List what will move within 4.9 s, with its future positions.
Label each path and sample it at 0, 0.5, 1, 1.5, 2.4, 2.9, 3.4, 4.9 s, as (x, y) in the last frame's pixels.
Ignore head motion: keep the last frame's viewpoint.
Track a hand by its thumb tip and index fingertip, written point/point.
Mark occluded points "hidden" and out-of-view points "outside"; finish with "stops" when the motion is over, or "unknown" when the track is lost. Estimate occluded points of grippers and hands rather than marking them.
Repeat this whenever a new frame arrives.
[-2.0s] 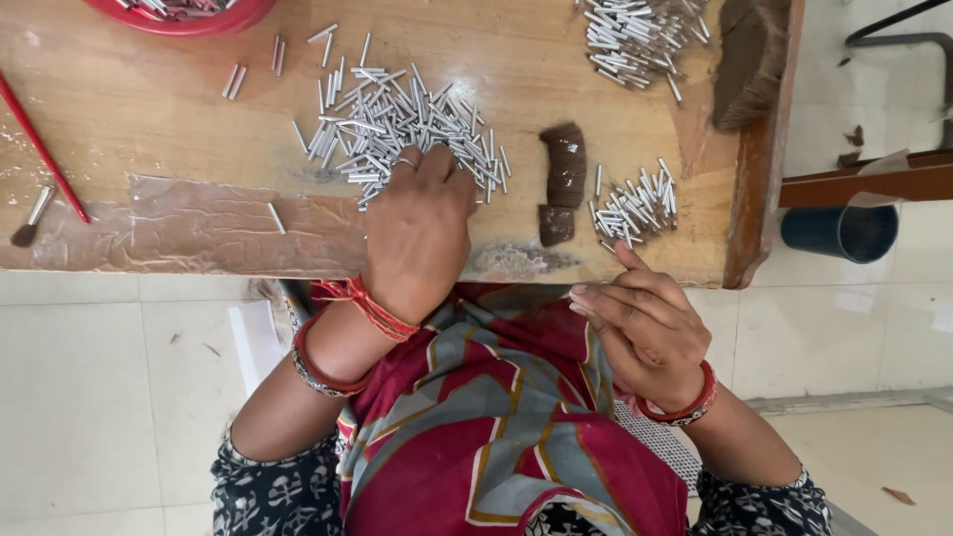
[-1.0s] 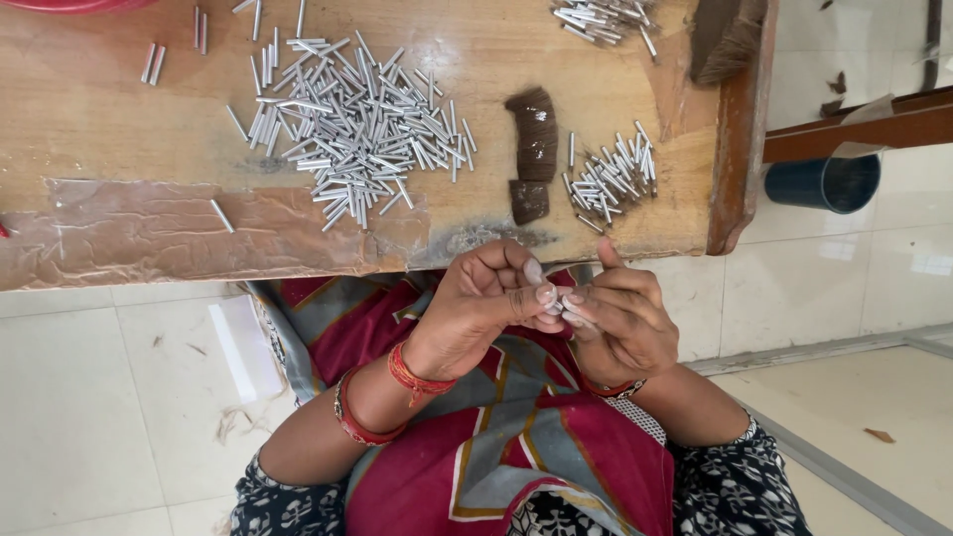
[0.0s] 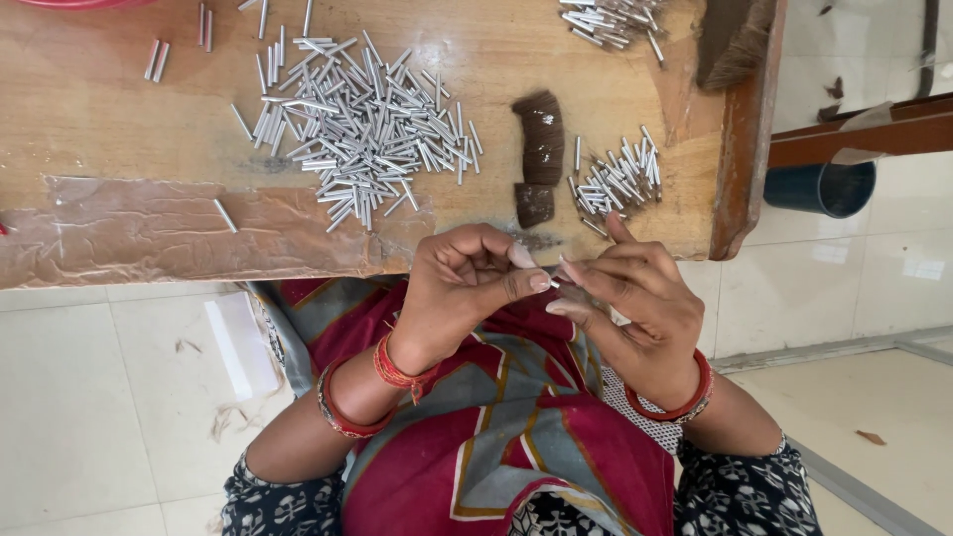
left hand: (533, 280)/(522, 263) (540, 287)/(529, 279) (534, 215)/(533, 198) (538, 229)/(536, 203) (538, 219)/(529, 203) (512, 270)/(499, 252) (537, 292)/(529, 288) (462, 186)/(468, 172)
right hand: (561, 303)/(569, 261) (572, 304)/(560, 279) (596, 264)/(556, 247) (564, 263)/(554, 249) (556, 267)/(547, 248) (549, 279)/(547, 265) (555, 308)/(553, 267) (576, 284)/(567, 271)

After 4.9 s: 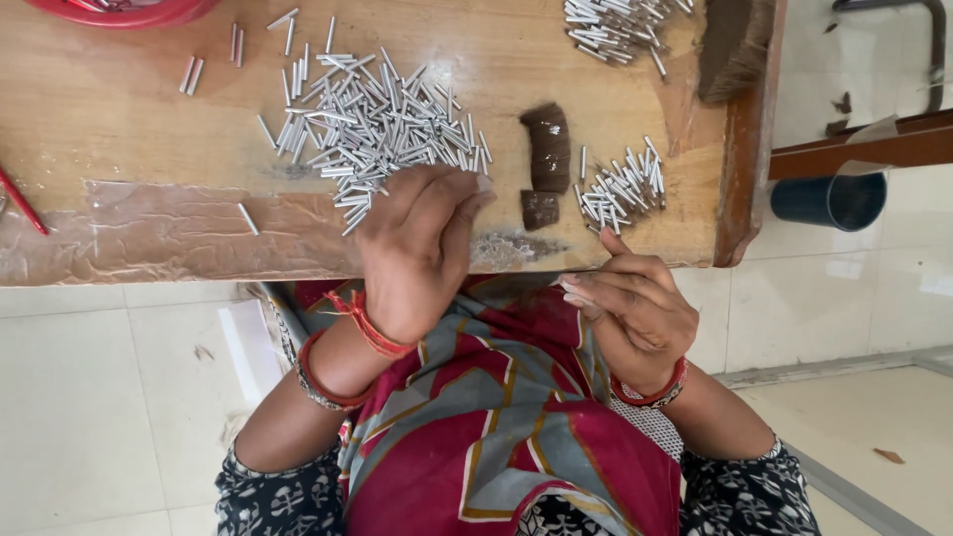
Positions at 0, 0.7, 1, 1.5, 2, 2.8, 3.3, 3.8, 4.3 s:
small silver metal tube: hidden (569, 305) (566, 299) (571, 311) (557, 285) (561, 299) (617, 212) hidden hidden
small brown bristle bundle: (541, 210) (541, 210) (541, 210) (541, 210) (541, 210) (541, 210) (539, 216) (544, 237) (543, 229)
left hand: (469, 196)/(475, 182) (546, 298)/(545, 282) (542, 286)/(542, 275) (548, 297)/(549, 288) (532, 278)/(527, 263) (543, 295)/(535, 282) (536, 219)/(534, 203) (539, 231)/(538, 224) (535, 237)/(534, 209)
right hand: (579, 292)/(570, 279) (587, 313)/(588, 298) (590, 311)/(592, 297) (578, 316)/(586, 297) (572, 296)/(566, 278) (573, 310)/(567, 283) (621, 225)/(623, 202) (585, 270)/(555, 257) (564, 265)/(551, 253)

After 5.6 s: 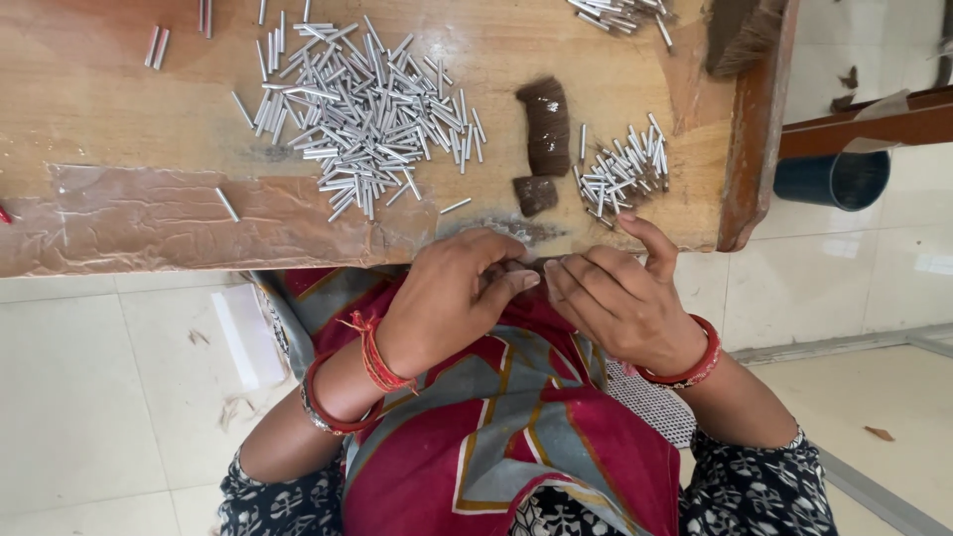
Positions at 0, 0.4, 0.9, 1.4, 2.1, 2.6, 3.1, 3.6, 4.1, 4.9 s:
small silver metal tube: (456, 205) (456, 205) (501, 234) (550, 264) (568, 293) (554, 269) (558, 281) (564, 288) (627, 203) hidden
small brown bristle bundle: (535, 195) (535, 195) (535, 195) (535, 195) (535, 195) (535, 195) (535, 195) (535, 195) (542, 202) (543, 224)
left hand: (527, 274)/(518, 252) (541, 287)/(533, 284) (485, 244)/(493, 233) (542, 274)/(555, 253) (544, 279)/(542, 267) (529, 267)/(524, 251) (537, 278)/(528, 262) (541, 284)/(534, 273) (540, 223)/(535, 205) (543, 226)/(541, 201)
right hand: (555, 279)/(553, 267) (557, 302)/(555, 264) (579, 290)/(563, 272) (586, 285)/(578, 273) (575, 296)/(581, 282) (573, 280)/(567, 259) (577, 294)/(567, 268) (579, 298)/(571, 273) (643, 218)/(642, 195) (569, 264)/(557, 248)

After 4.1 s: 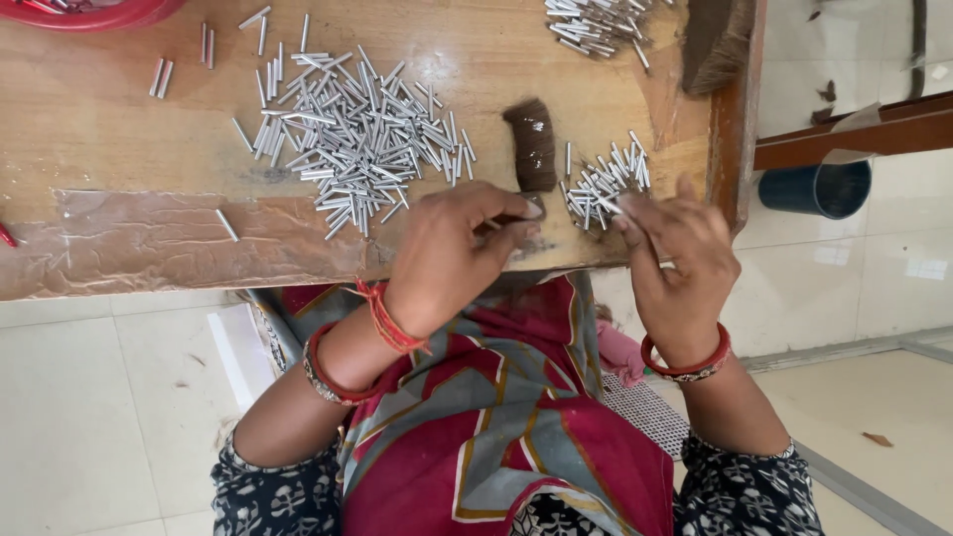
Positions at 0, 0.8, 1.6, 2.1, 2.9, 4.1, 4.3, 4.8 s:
small brown bristle bundle: (530, 208) (532, 230) (526, 215) (523, 206) stops
left hand: (529, 230)/(523, 212) (533, 232)/(529, 208) (525, 224)/(526, 204) (503, 267)/(492, 254) (529, 293)/(537, 291) (538, 284)/(537, 267) (537, 288)/(537, 274) (528, 277)/(521, 261)
right hand: (628, 222)/(626, 201) (559, 269)/(547, 254) (552, 268)/(547, 251) (548, 280)/(543, 265) (559, 301)/(548, 280) (581, 305)/(579, 293) (576, 308)/(575, 294) (568, 290)/(559, 272)

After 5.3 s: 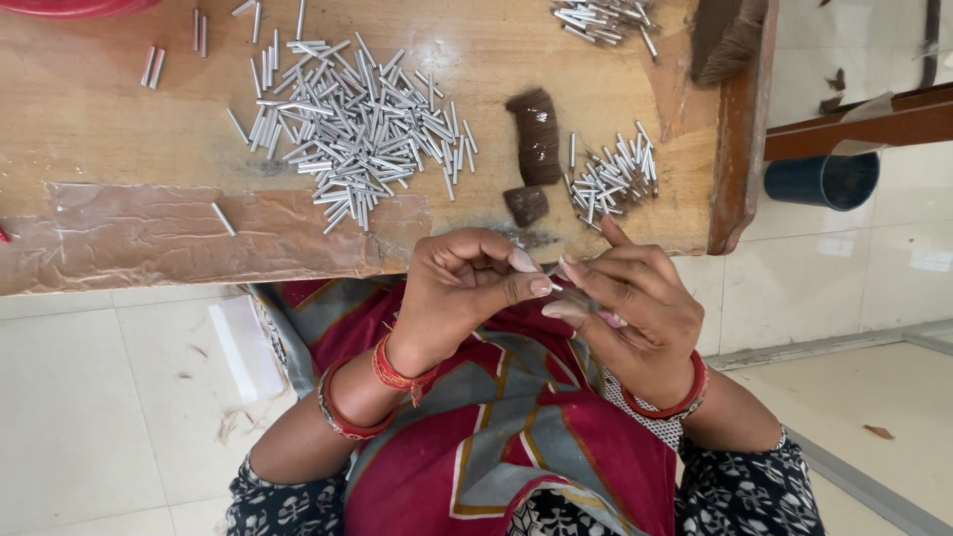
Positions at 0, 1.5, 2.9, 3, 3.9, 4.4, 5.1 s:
small brown bristle bundle: (526, 205) (537, 227) (523, 203) stops
left hand: (532, 284)/(525, 268) (529, 222)/(534, 210) (506, 226)/(492, 208) (498, 239)/(485, 222) (533, 295)/(535, 290) (489, 158)/(474, 151) (543, 276)/(549, 249)
right hand: (555, 309)/(569, 259) (589, 253)/(554, 242) (559, 270)/(543, 251) (555, 272)/(546, 255) (555, 298)/(547, 274) (584, 277)/(574, 261) (585, 295)/(581, 281)

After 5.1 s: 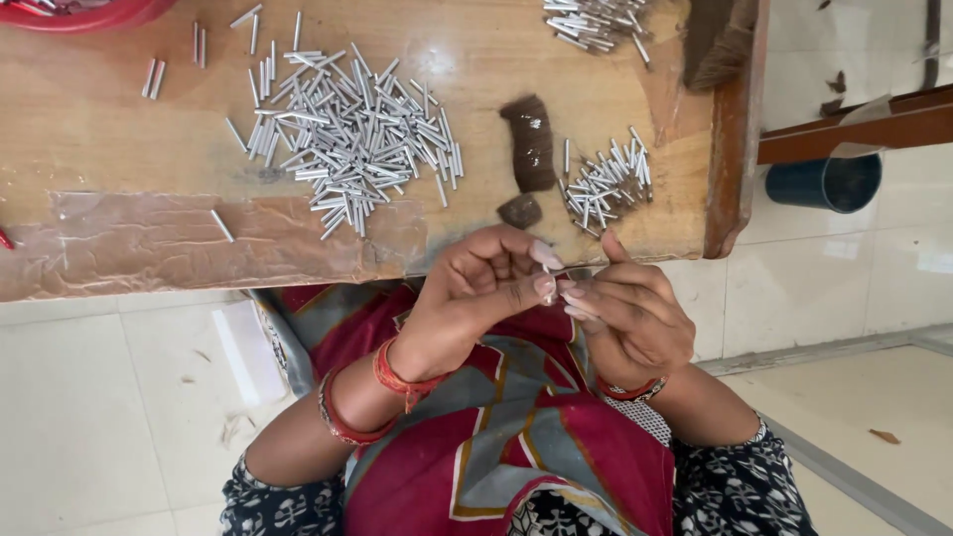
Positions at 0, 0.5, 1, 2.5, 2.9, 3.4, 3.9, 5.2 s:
small silver metal tube: (548, 283) (554, 306) (547, 280) (566, 249) hidden hidden hidden hidden
small brown bristle bundle: (520, 211) (520, 211) (520, 211) (520, 211) (526, 230) (527, 230) hidden (517, 209)
left hand: (539, 282)/(545, 255) (535, 291)/(534, 279) (522, 275)/(516, 257) (537, 258)/(530, 247) (520, 222)/(525, 210) (526, 232)/(528, 205) (533, 237)/(531, 199) (532, 290)/(528, 288)
right hand: (582, 300)/(577, 286) (564, 308)/(568, 295) (564, 287)/(556, 270) (589, 261)/(583, 249) (575, 262)/(543, 254) (548, 264)/(543, 252) (558, 269)/(539, 257) (544, 303)/(544, 268)

